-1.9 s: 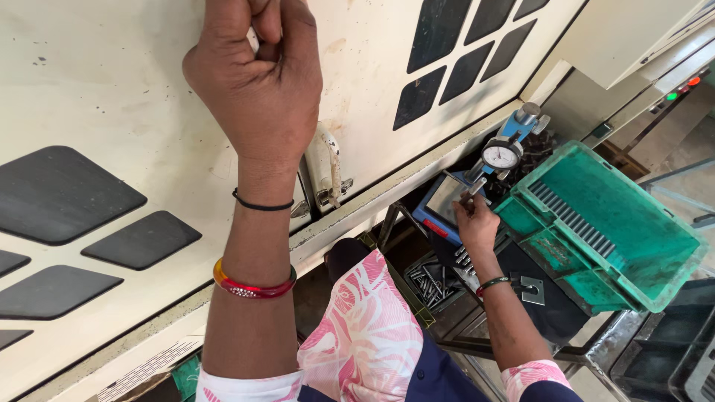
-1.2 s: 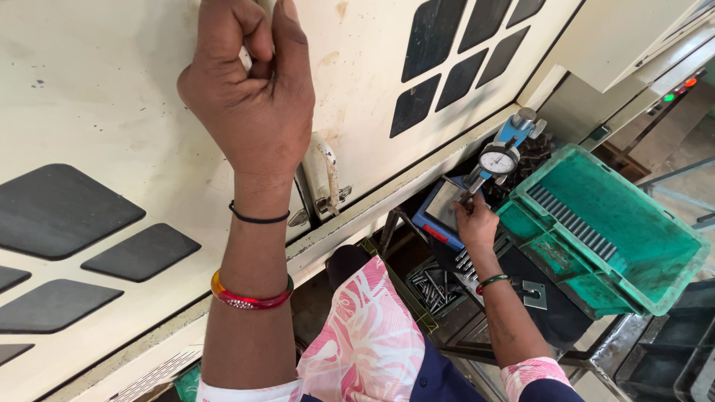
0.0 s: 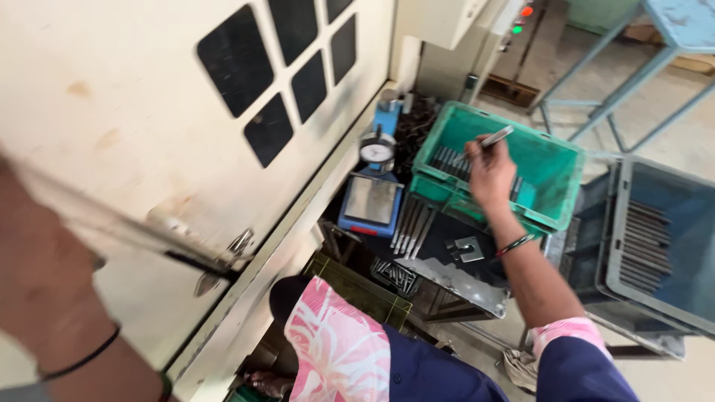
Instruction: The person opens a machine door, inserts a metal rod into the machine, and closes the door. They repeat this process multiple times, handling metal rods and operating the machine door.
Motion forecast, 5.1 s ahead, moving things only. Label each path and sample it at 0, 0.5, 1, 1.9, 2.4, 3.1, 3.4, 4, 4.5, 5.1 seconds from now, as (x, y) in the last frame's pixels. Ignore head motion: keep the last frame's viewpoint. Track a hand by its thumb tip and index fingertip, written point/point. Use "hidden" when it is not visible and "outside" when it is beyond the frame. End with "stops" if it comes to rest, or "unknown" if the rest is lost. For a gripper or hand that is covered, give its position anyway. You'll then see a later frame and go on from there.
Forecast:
shiny machined metal rod: (495, 137) hidden hidden hidden hidden hidden hidden hidden hidden (515, 185)
dark patterned rag: (416, 125) (416, 125) (416, 125) (416, 125) (413, 110) (410, 89) (412, 82) (420, 90) (420, 85) (391, 128)
left hand: (30, 173)/(27, 204) (43, 192)/(40, 230) (27, 179)/(28, 232) outside outside outside outside outside outside outside
right hand: (472, 145)/(480, 142) (520, 189)/(523, 190) (511, 201)/(514, 201) (476, 147)/(490, 124) (395, 136)/(397, 117) (407, 83)/(422, 82) (423, 62)/(429, 63) (444, 60)/(447, 56) (430, 54)/(444, 50) (420, 212)/(435, 217)

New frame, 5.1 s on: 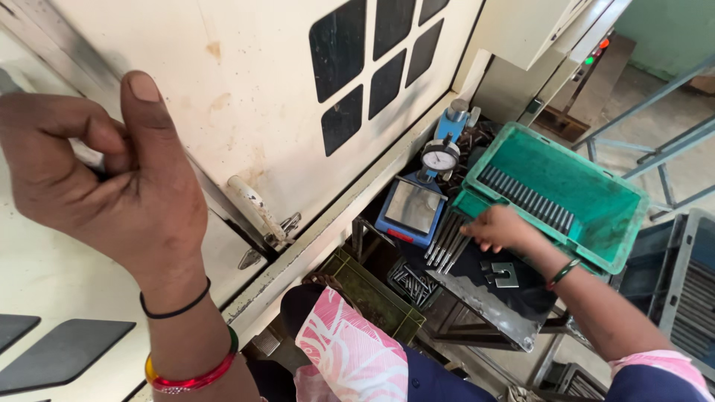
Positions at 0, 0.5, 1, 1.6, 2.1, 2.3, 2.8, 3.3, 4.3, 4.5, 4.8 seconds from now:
dark steel rod: (457, 254) (467, 263) (480, 266) (265, 229) (233, 264) (233, 261) (267, 237) (258, 243) (252, 248) (256, 247) (266, 239)
left hand: (143, 108)/(123, 145) (147, 112)/(123, 148) (140, 81)/(128, 131) (160, 109)/(145, 148) (201, 143)/(188, 191) (207, 148)/(198, 191) (224, 151)/(226, 191) stops
right hand: (463, 231)/(477, 239) (478, 240)/(483, 257) (470, 238)/(473, 253) (280, 223)/(299, 217) (280, 224)/(270, 216) (284, 211)/(274, 208) (302, 195)/(291, 195) (296, 198)/(283, 198) (294, 201)/(282, 203) (297, 201)/(284, 202) (302, 195)/(288, 198)

